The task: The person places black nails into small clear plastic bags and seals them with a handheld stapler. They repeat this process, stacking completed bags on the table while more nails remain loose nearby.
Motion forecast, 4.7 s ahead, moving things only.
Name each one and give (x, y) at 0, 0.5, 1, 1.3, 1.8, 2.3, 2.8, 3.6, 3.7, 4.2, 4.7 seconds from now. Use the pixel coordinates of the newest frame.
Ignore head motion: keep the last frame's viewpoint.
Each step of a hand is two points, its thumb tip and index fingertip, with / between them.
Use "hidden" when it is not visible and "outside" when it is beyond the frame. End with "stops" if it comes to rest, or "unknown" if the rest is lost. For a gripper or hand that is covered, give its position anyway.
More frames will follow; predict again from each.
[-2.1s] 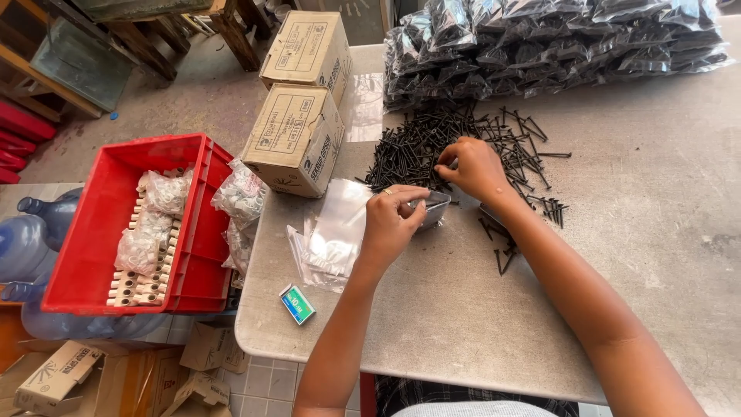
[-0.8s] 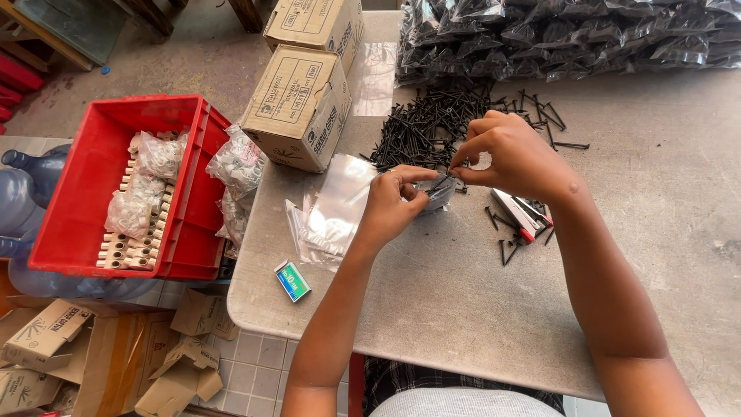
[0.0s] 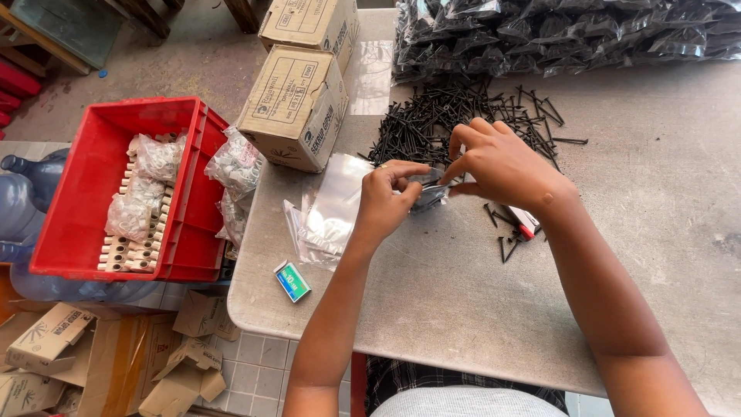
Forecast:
small clear plastic bag of black nails: (426, 191) (436, 188) (439, 188) (438, 191) (434, 192) (433, 191) (436, 178) (435, 187) (435, 187) (431, 179) (432, 180)
black nail: hidden hidden hidden hidden hidden hidden (471, 159) (427, 173) hidden hidden hidden
left hand: (411, 189)/(430, 169) (419, 189)/(437, 175) (432, 184)/(436, 174) (426, 191)/(439, 175) (430, 197)/(443, 176) (426, 191)/(441, 173) (420, 180)/(428, 179) (421, 183)/(436, 164) stops
right hand: (452, 196)/(447, 185) (460, 141)/(469, 143) (472, 172)/(474, 170) (457, 161)/(455, 160) (451, 177)/(452, 182) (447, 180)/(447, 186) (484, 161)/(490, 154) (440, 172)/(449, 171) (438, 176)/(447, 177) (455, 133)/(457, 134) (465, 151)/(468, 153)

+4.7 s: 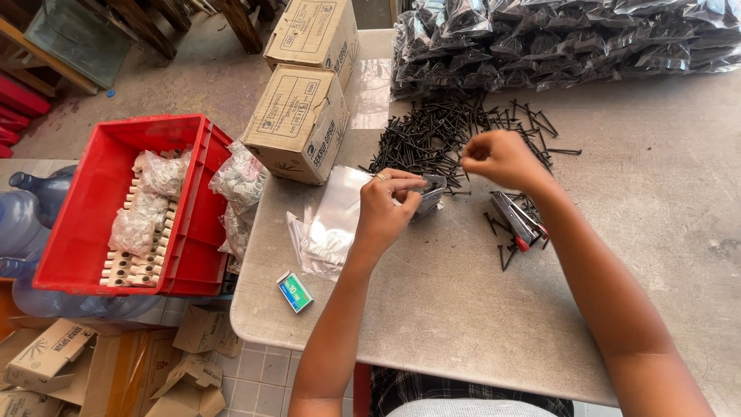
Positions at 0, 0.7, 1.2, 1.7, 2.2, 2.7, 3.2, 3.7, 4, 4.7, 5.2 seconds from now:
small clear plastic bag of black nails: (427, 196) (425, 200) (423, 203) (426, 204) (425, 209) (434, 207) (437, 210) (434, 206) (445, 206) (444, 214) (445, 212)
black nail: (465, 171) (419, 190) (416, 190) (419, 190) hidden hidden hidden hidden hidden hidden hidden
left hand: (414, 197)/(428, 184) (415, 201)/(427, 180) (413, 203)/(425, 180) (412, 204)/(426, 182) (412, 200)/(429, 189) (419, 204)/(433, 194) (429, 207)/(439, 195) (416, 210)/(435, 190) (426, 211)/(446, 189) stops
right hand: (460, 167)/(463, 169) (431, 191)/(436, 188) (432, 190)/(435, 191) (430, 206)/(436, 190) (438, 209)/(441, 205) (459, 190)/(465, 185) (467, 197)/(457, 190) (449, 183)/(456, 185) (462, 194)/(463, 188) (459, 202)/(458, 198) (458, 184)/(462, 180)

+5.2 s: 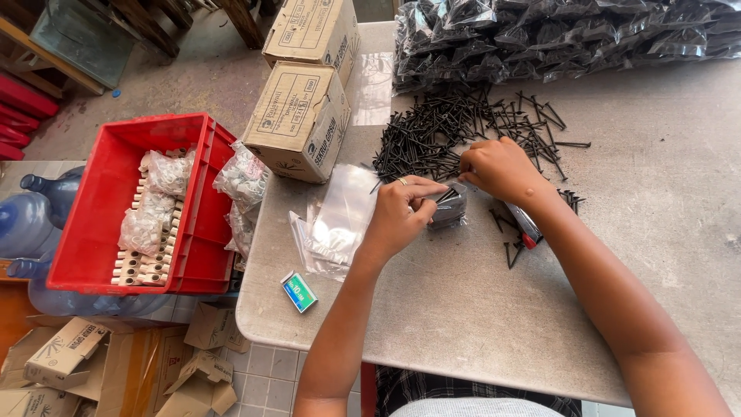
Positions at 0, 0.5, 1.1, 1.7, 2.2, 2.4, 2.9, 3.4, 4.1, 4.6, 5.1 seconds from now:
small clear plastic bag of black nails: (447, 207) (451, 207) (447, 210) (452, 214) (447, 212) (449, 211) (451, 201) (451, 206) (449, 214) (448, 208) (475, 220)
black nail: (459, 178) (478, 172) hidden hidden hidden hidden hidden hidden hidden hidden hidden
left hand: (426, 205)/(446, 188) (443, 206)/(452, 190) (434, 212)/(450, 191) (436, 216)/(453, 195) (448, 226)/(457, 201) (442, 219)/(455, 193) (436, 215)/(451, 189) (440, 217)/(454, 194) (437, 218)/(454, 187) (436, 207)/(454, 187) (457, 213)/(482, 196)
right hand: (461, 177)/(465, 173) (500, 173)/(494, 168) (469, 176)/(481, 170) (452, 203)/(455, 208) (456, 200)/(461, 208) (462, 196)/(468, 203) (448, 167)/(451, 170) (474, 169)/(475, 169) (443, 206)/(446, 209) (458, 200)/(467, 200) (489, 212)/(491, 214)

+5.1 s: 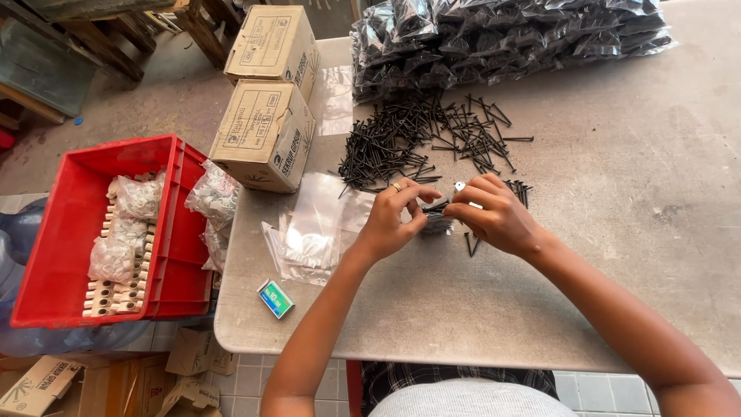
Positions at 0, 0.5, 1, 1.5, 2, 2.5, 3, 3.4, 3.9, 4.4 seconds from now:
small clear plastic bag of black nails: (434, 220) (448, 220) (440, 237) (456, 227) (454, 230) (444, 231) (458, 229) stops
left hand: (418, 215)/(438, 197) (460, 238)/(450, 185) (451, 247)/(434, 192) (460, 242)/(431, 185) (461, 243)/(433, 183) (453, 243)/(431, 185) (452, 244)/(435, 188) (450, 242)/(434, 190) (446, 245)/(443, 209) (459, 240)/(453, 220)
right hand: (446, 212)/(449, 214) (457, 227)/(464, 210) (459, 239)/(461, 236) (489, 222)/(482, 219) (461, 226)/(463, 220) (470, 229)/(474, 233) (462, 231)/(469, 219) (480, 219)/(483, 210) (476, 240)/(485, 228) (473, 230)/(477, 231)

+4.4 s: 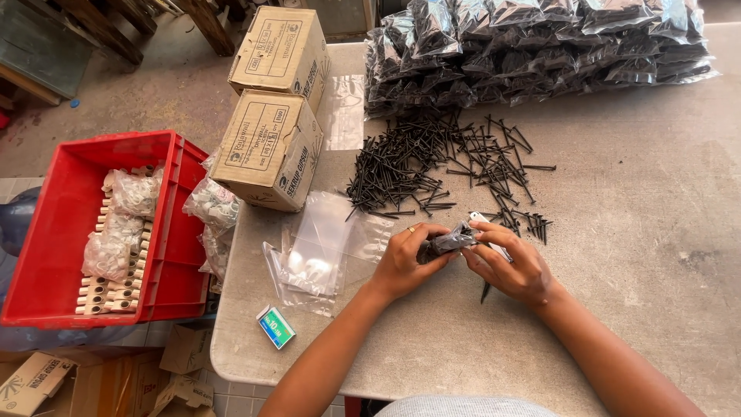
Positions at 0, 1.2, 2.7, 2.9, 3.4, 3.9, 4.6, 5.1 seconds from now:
small clear plastic bag of black nails: (448, 243) (462, 254) (455, 254) (457, 253) (453, 250) (450, 249) (447, 247) (450, 241)
left hand: (453, 256)/(448, 236) (464, 268)/(462, 246) (455, 262)/(454, 237) (464, 257)/(463, 242) (469, 254)/(463, 240) (467, 272)/(464, 239) (464, 252)/(459, 235) (462, 250)/(456, 232)
right hand: (468, 249)/(471, 250) (473, 258)/(477, 251) (487, 257)/(475, 247) (489, 241)/(489, 246) (466, 229)/(472, 231) (475, 247)/(479, 237) (455, 227)/(478, 240) (458, 215)/(471, 230)

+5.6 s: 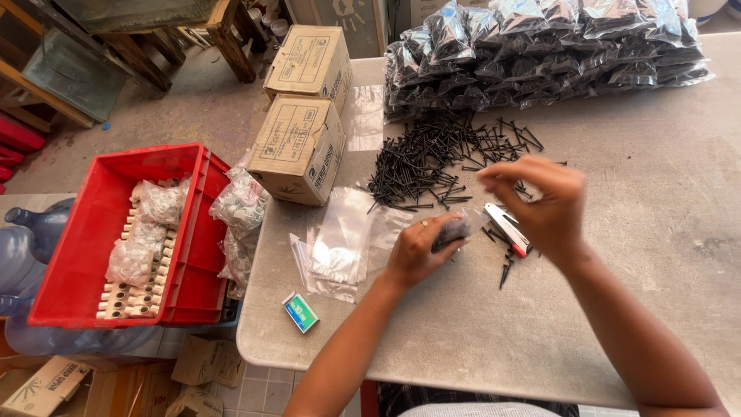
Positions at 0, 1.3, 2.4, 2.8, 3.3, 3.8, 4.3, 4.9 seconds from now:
small clear plastic bag of black nails: (453, 233) (464, 250) (462, 254) (461, 253) (471, 252) (469, 258) (472, 263) (470, 264)
left hand: (457, 243)/(455, 224) (457, 246)/(459, 248) (457, 245)/(444, 233) (455, 255)/(449, 231) (462, 254)/(461, 234) (460, 249)/(458, 247) stops
right hand: (485, 178)/(484, 180) (479, 262)/(477, 250) (483, 247)/(487, 248) (488, 245)/(492, 247) (491, 243)/(498, 243) (485, 256)/(489, 254) (484, 271)/(494, 272) (504, 252)/(505, 261)

